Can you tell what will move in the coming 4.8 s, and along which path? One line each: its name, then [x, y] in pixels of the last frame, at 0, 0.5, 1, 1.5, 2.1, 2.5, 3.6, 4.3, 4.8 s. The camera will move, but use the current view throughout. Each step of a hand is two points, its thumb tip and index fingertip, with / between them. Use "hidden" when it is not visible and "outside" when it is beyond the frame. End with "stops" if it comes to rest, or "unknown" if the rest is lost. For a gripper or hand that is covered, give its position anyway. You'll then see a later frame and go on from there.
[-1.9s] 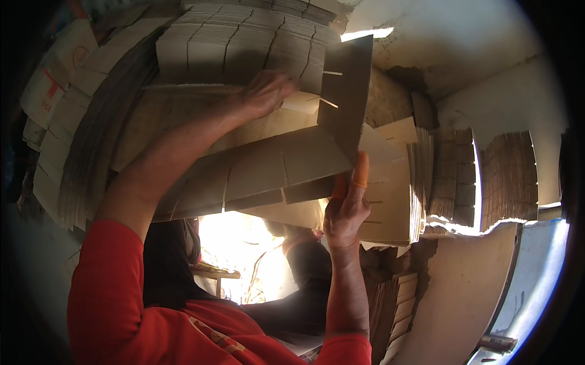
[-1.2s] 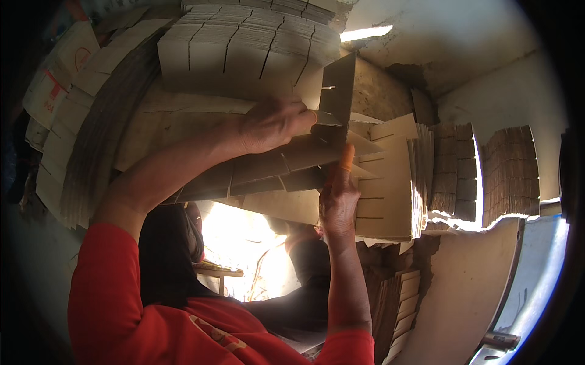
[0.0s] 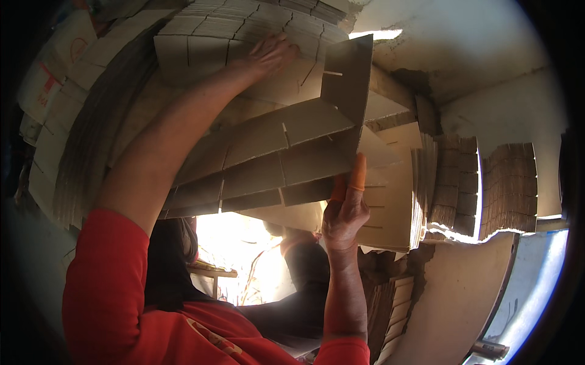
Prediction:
cardboard divider grid: [274, 160] [274, 162] [272, 160] [270, 164] [270, 156] [268, 150] [248, 143] [235, 140] [235, 135]
long slotted cardboard strip: [256, 137] [256, 137] [256, 141] [261, 147] [261, 135] [261, 120] [247, 109] [243, 110] [237, 110]
long slotted cardboard strip: [238, 59] [236, 61] [232, 72] [240, 89] [266, 107] [264, 96] [241, 87] [235, 87] [236, 85]
short slotted cardboard sheet: [388, 196] [388, 196] [388, 196] [388, 196] [388, 196] [388, 200] [413, 156] [350, 145] [337, 145]
left hand: [280, 61]/[285, 56] [282, 57]/[290, 52] [291, 73]/[296, 72] [300, 101]/[300, 96] [235, 139]/[243, 114] [216, 107]/[216, 103] [233, 176]/[236, 162] [255, 180]/[251, 174] [257, 177]/[261, 167]
right hand: [344, 176]/[366, 156] [346, 179]/[366, 157] [342, 181]/[359, 156] [341, 186]/[353, 159] [384, 196]/[396, 184] [397, 212]/[411, 211] [426, 194]/[458, 166] [381, 179]/[402, 141] [374, 167]/[388, 129]

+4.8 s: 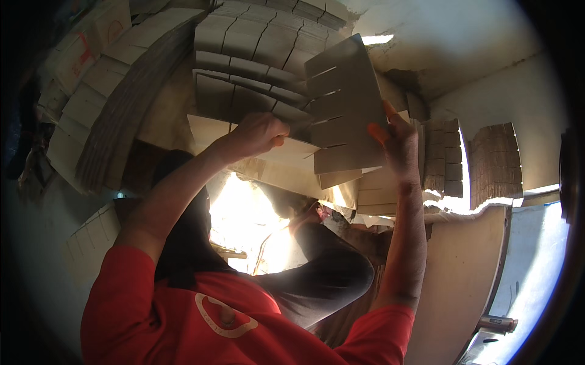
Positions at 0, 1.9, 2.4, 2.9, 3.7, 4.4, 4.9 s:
cardboard divider grid: [261, 111] [269, 125] [280, 127] [280, 127] [280, 127] [261, 118] [260, 118]
long slotted cardboard strip: [261, 94] [244, 90] [277, 105] [277, 105] [277, 105] hidden hidden
long slotted cardboard strip: [263, 73] [260, 77] [275, 85] [275, 85] [275, 85] hidden hidden
short slotted cardboard sheet: [346, 108] [314, 113] [317, 137] [317, 137] [317, 137] hidden hidden
short slotted cardboard sheet: hidden [388, 159] [388, 159] [385, 165] [393, 105] [313, 96] [296, 101]
left hand: [280, 143]/[283, 136] [277, 121]/[279, 116] [264, 123]/[272, 104] [239, 131]/[243, 114] [248, 147]/[252, 131] [251, 142]/[254, 136] [250, 140]/[254, 135]
right hand: [372, 129]/[380, 102] [329, 151]/[336, 110] [384, 163]/[401, 152] [398, 183]/[409, 179] [419, 156]/[436, 137] [348, 131]/[364, 103] [328, 128]/[335, 101]

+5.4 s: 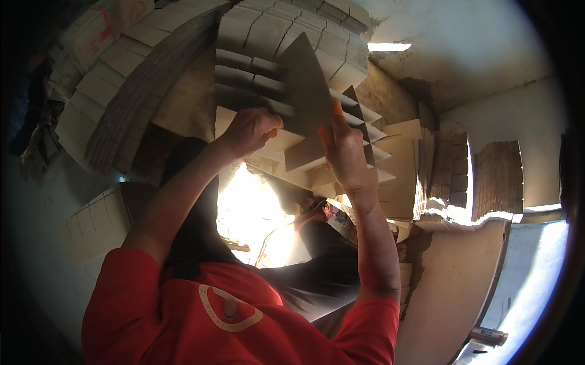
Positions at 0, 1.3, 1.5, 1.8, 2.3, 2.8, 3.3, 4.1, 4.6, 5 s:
cardboard divider grid: [285, 120] [297, 121] [297, 125] [295, 125] [303, 126] [303, 126] [303, 126] [259, 109] [258, 108] [290, 120]
short slotted cardboard sheet: [306, 100] [305, 105] [303, 106] [300, 109] [300, 127] [300, 127] [300, 127] hidden hidden hidden
short slotted cardboard sheet: hidden [403, 178] [403, 178] [403, 178] [403, 178] [399, 180] [478, 140] [288, 85] [270, 87] [258, 93]
left hand: [273, 131]/[277, 126] [267, 74]/[280, 69] [262, 74]/[279, 70] [262, 69]/[277, 65] [279, 85]/[290, 70] [246, 107]/[254, 85] [239, 130]/[240, 104] [249, 135]/[255, 127] stops
right hand: [321, 129]/[334, 98] [313, 176]/[329, 133] [312, 174]/[325, 129] [316, 167]/[326, 124] [364, 158]/[373, 146] [406, 193]/[413, 192] [452, 184]/[463, 181] [327, 113]/[339, 76] [304, 103]/[307, 68] [282, 115]/[286, 79]

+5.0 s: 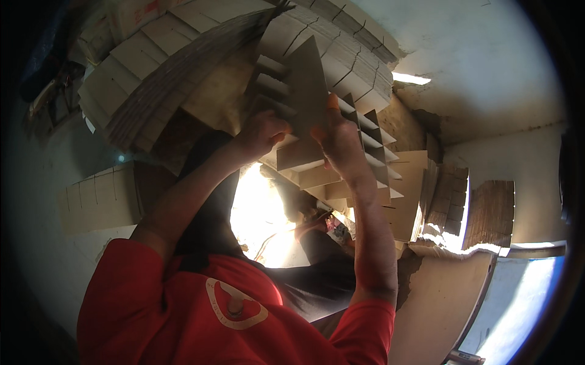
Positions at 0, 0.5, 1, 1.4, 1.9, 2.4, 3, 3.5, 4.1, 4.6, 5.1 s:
cardboard divider grid: [315, 132] [319, 131] [320, 131] [309, 133] [186, 32] [174, 24] [138, 50] stops
short slotted cardboard sheet: [304, 105] [294, 120] [298, 126] hidden hidden hidden hidden hidden hidden hidden hidden
stack of long slotted cardboard strips: [101, 196] [101, 196] [101, 196] [101, 196] [101, 196] [101, 196] [101, 196] [89, 200] [83, 199] [77, 213] [72, 235]
left hand: [281, 137]/[289, 132] [282, 139]/[289, 134] [289, 122]/[315, 94] [296, 102]/[305, 98] [194, 43]/[208, 20] [166, 56]/[164, 40] [64, 227]/[56, 229] [107, 215]/[115, 216] [116, 222]/[120, 220] [109, 231]/[113, 223] [97, 239]/[99, 231]
right hand: [318, 128]/[326, 96] [292, 150]/[300, 122] [362, 125]/[382, 118] [329, 146]/[338, 145] [377, 196]/[385, 186] [330, 220]/[335, 210] [325, 200]/[328, 188] [124, 195]/[129, 169] [131, 182]/[136, 170] [125, 200]/[133, 186] [121, 201]/[133, 198]

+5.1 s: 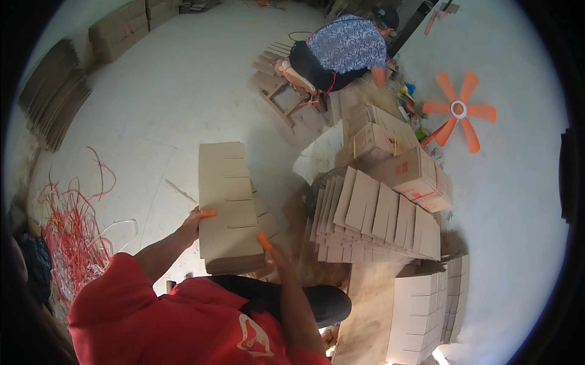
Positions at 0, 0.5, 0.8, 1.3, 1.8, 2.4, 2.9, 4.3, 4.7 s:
stack of long slotted cardboard strips: [229, 203] [237, 183] [296, 187] [396, 306] [386, 338] [400, 319] [405, 326] [400, 319] [400, 319]
left hand: [214, 212]/[216, 207] [218, 205]/[216, 179] [258, 212]/[268, 191] [362, 335]/[379, 325] [356, 351]/[365, 348] [375, 328]/[372, 325] [405, 328]/[435, 317] [407, 335]/[415, 336] [411, 337]/[415, 340]
right hand: [261, 235]/[259, 238] [254, 239]/[269, 221] [313, 277]/[342, 244] outside outside outside/[414, 363] outside outside outside

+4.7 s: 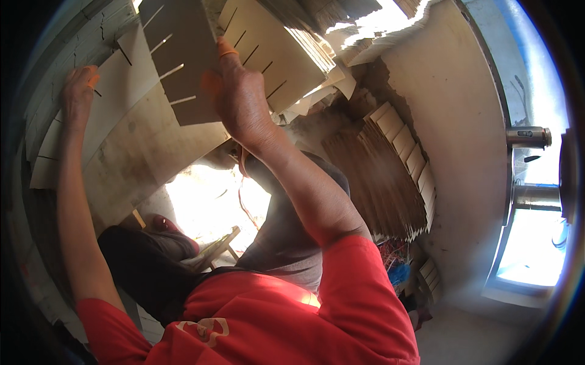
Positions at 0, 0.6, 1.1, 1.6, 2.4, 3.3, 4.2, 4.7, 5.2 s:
short slotted cardboard sheet: [183, 59] [193, 28] [183, 34] [164, 46] [162, 47] [161, 43] [147, 39] [143, 26] [143, 27]
long slotted cardboard strip: [101, 100] [102, 138] [102, 147] [107, 161] [107, 172] [108, 184] [133, 169] [131, 179] [133, 182]
left hand: [92, 79]/[96, 65] [126, 110]/[128, 107] [140, 112]/[139, 113] [157, 123]/[159, 117] [149, 138]/[150, 130] [166, 128]/[158, 136] [111, 82]/[100, 63] [104, 83]/[104, 78] [106, 86]/[108, 80]
right hand: [211, 80]/[223, 46] [217, 57]/[233, 15] [212, 64]/[221, 23] [198, 78]/[193, 39] [195, 77]/[189, 42] [203, 73]/[202, 46] [182, 89]/[177, 56] [180, 87]/[179, 51] [183, 86]/[180, 48]

